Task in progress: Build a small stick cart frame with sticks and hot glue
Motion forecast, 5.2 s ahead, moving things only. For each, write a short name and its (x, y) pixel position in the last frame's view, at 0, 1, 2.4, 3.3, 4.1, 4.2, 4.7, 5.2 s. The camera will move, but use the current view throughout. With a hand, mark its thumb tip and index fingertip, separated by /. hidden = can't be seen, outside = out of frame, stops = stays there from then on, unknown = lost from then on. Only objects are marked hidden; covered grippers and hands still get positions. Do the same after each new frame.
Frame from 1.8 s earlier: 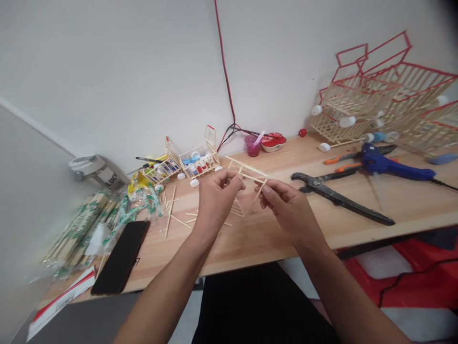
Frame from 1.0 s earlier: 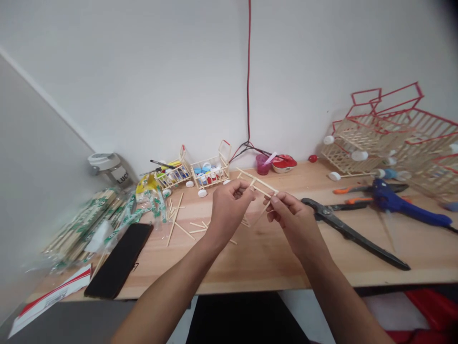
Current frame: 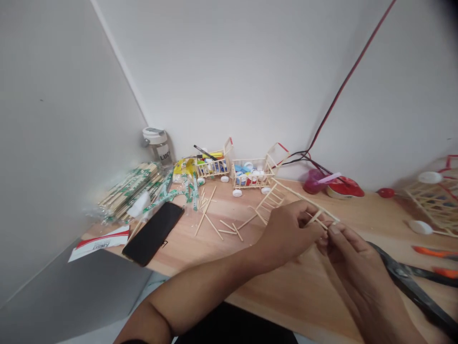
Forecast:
wooden stick basket frame: (295, 210) (301, 212) (302, 214) (303, 209) (309, 213) (308, 213) (301, 212) (300, 213)
short wooden stick: (227, 226) (227, 226) (226, 225) (317, 203) (335, 209) (335, 210) (312, 193) (315, 194)
left hand: (324, 230)/(327, 225) outside (226, 224)/(231, 227) (301, 203)/(302, 204) (340, 210)/(330, 216) (338, 209)/(332, 212) (316, 202)/(306, 203) (314, 200)/(310, 208)
right hand: (327, 227)/(320, 228) (331, 222)/(329, 225) (328, 224)/(327, 227) (334, 213)/(323, 214) (329, 211)/(317, 222) stops

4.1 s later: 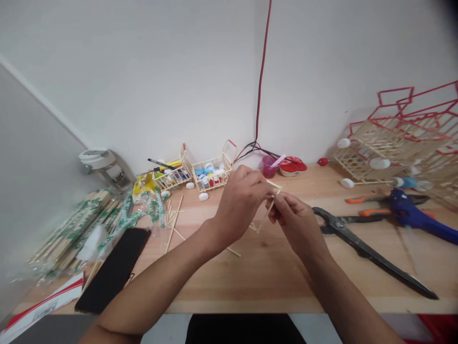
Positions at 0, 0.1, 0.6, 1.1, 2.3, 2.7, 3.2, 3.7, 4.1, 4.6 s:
short wooden stick: (273, 194) (272, 195) (254, 184) (255, 185) (255, 187) (253, 191) stops
left hand: (278, 193)/(274, 200) (276, 193)/(274, 196) (260, 190)/(254, 193) (258, 189)/(258, 198) (257, 191)/(258, 201) (255, 197)/(257, 205) (255, 200)/(257, 207) (254, 202)/(257, 208) (253, 199)/(257, 208) (252, 198)/(257, 205)

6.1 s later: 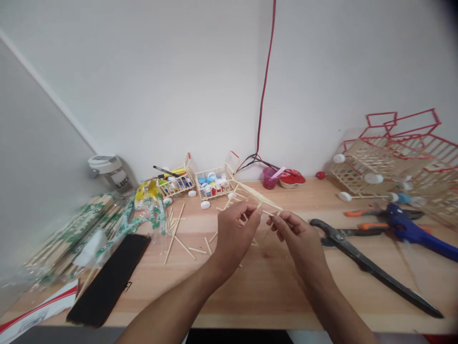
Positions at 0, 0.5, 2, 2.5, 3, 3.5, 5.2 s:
short wooden stick: (258, 206) (261, 208) (261, 206) (261, 207) (260, 208) (259, 206) (243, 192)
left hand: (260, 210)/(263, 219) (262, 213)/(264, 221) (262, 212)/(266, 218) (260, 212)/(265, 220) (260, 213)/(265, 220) (259, 210)/(264, 216) (245, 197)/(249, 202)

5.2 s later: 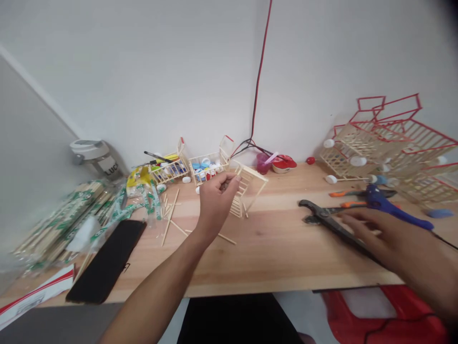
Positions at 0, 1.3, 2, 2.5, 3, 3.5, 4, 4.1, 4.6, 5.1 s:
wooden stick basket frame: (245, 189) (262, 202) (268, 207) stops
short wooden stick: (237, 174) (325, 237) (300, 212) (270, 207) (280, 221) (341, 296) (313, 263) (284, 229) (258, 203) (255, 207)
blue hot glue gun: (386, 204) (386, 204) (386, 204) (385, 203) outside (358, 226) (380, 218) (413, 211) (360, 226) (339, 228)
left hand: (240, 178)/(243, 183) (289, 221)/(287, 223) (301, 215)/(301, 218) (273, 206)/(271, 211) (304, 225)/(305, 231) (423, 323)/outside (359, 284)/(345, 271) (312, 243)/(305, 233) (267, 205)/(266, 209) (262, 207)/(266, 205)

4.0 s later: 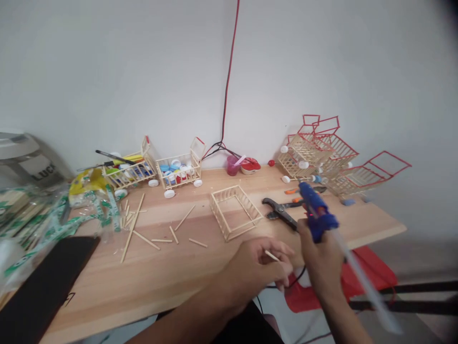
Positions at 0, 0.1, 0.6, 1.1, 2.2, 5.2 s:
short wooden stick: (272, 256) (249, 229) (228, 206) (225, 210) (227, 211) (227, 214)
blue hot glue gun: (317, 211) (335, 204) (303, 219) (289, 222) (286, 223) (297, 219)
left hand: (303, 269)/(294, 259) (271, 240)/(266, 231) (236, 208)/(235, 211) (231, 210)/(235, 207) (233, 210)/(236, 209) (234, 213)/(236, 211)
right hand: (299, 219)/(301, 223) (309, 214)/(309, 219) (288, 235)/(283, 232) (281, 236)/(275, 246) (278, 239)/(278, 258) (285, 237)/(289, 257)

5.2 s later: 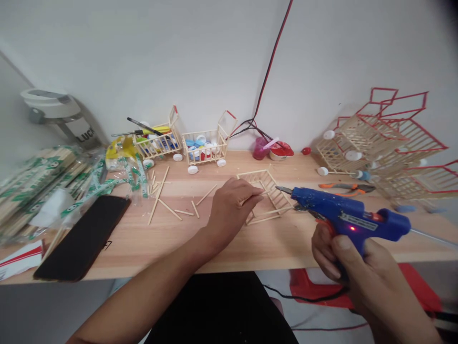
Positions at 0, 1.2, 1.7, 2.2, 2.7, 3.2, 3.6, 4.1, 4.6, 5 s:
short wooden stick: (255, 196) (256, 195) (252, 193) (259, 194) (259, 194) (260, 196) (260, 195) (291, 213) (300, 218) (300, 213)
blue hot glue gun: (347, 215) (357, 211) (396, 201) (390, 209) (373, 197) (370, 201) (379, 202) stops
left hand: (263, 196)/(266, 195) (264, 197)/(267, 194) (263, 194)/(268, 189) (266, 197)/(270, 194) (266, 198)/(271, 195) (270, 199)/(274, 197) (269, 196)/(274, 194) (300, 218)/(306, 214) (299, 220)/(297, 209) (277, 212)/(273, 214)
right hand: (326, 232)/(325, 254) (327, 223)/(321, 234) (373, 209)/(386, 210) (383, 216)/(392, 210) (365, 205)/(367, 198) (366, 211)/(365, 195) (402, 202)/(404, 199) (289, 220)/(277, 217) (297, 224)/(292, 228) (301, 221)/(298, 222)

